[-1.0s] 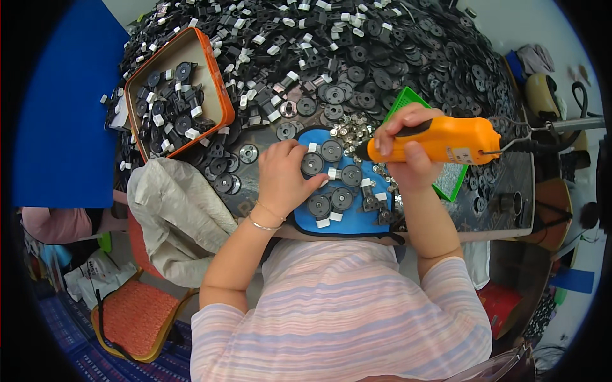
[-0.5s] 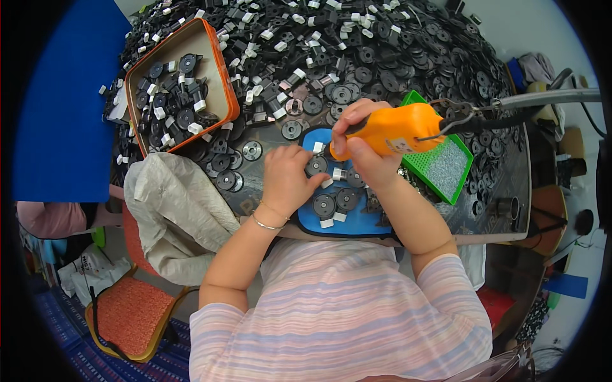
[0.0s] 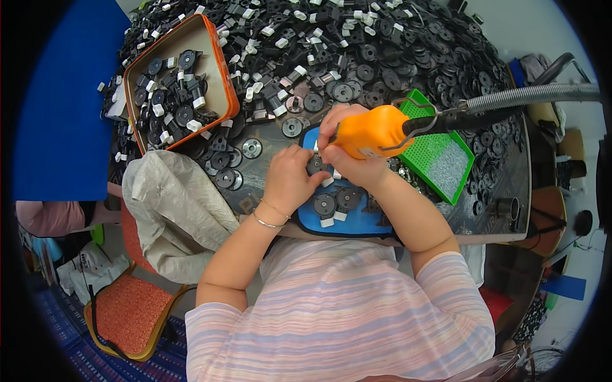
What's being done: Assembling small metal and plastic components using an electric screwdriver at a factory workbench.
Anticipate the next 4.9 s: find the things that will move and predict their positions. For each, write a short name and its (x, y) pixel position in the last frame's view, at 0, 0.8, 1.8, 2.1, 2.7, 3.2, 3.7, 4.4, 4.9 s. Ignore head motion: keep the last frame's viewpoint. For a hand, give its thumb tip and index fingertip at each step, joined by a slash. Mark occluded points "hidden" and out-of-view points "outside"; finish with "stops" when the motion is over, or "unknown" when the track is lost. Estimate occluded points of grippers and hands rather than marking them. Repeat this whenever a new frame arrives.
orange electric screwdriver: (371, 134) (495, 156) (493, 148) (493, 148) (492, 142) (499, 202) (483, 220) (464, 217) (447, 214)
black plastic disc: hidden hidden (258, 159) (280, 177) (325, 190) (376, 201) stops
left hand: (326, 177)/(313, 160) (263, 157)/(257, 138) (260, 166)/(259, 154) (284, 180)/(282, 168) (315, 203)/(320, 185) (354, 207)/(384, 195) (363, 211)/(375, 189) (363, 211)/(373, 194) (364, 206)/(370, 192)
right hand: (319, 153)/(326, 128) (495, 152)/(497, 132) (478, 133)/(488, 128) (479, 134)/(486, 127) (477, 128)/(485, 124) (494, 203)/(496, 178) (465, 233)/(464, 201) (430, 225)/(435, 199) (400, 230)/(405, 209)

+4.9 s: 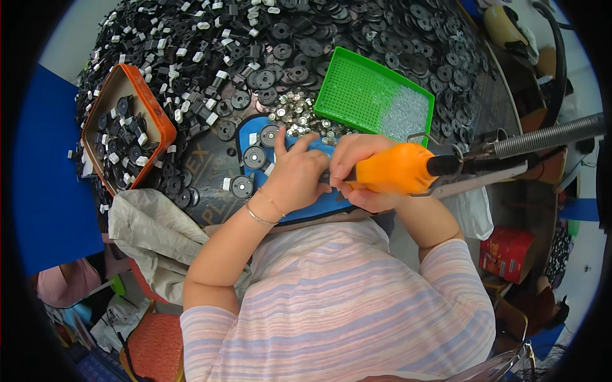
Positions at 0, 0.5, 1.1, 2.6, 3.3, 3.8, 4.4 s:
orange electric screwdriver: (392, 169) (444, 140) (431, 70) (479, 162) (476, 187) (461, 194) (427, 196)
black plastic disc: hidden hidden (186, 204) hidden (339, 187) (342, 187) (343, 189)
left hand: (324, 184)/(324, 169) (258, 180)/(242, 161) (194, 201)/(178, 201) (333, 205)/(366, 180) (341, 204)/(345, 176) (338, 202)/(346, 179) (339, 198)/(345, 178)
right hand: (338, 203)/(334, 179) (446, 159)/(434, 121) (409, 64)/(417, 51) (472, 171)/(466, 138) (468, 203)/(464, 167) (438, 218)/(431, 181) (373, 219)/(372, 191)

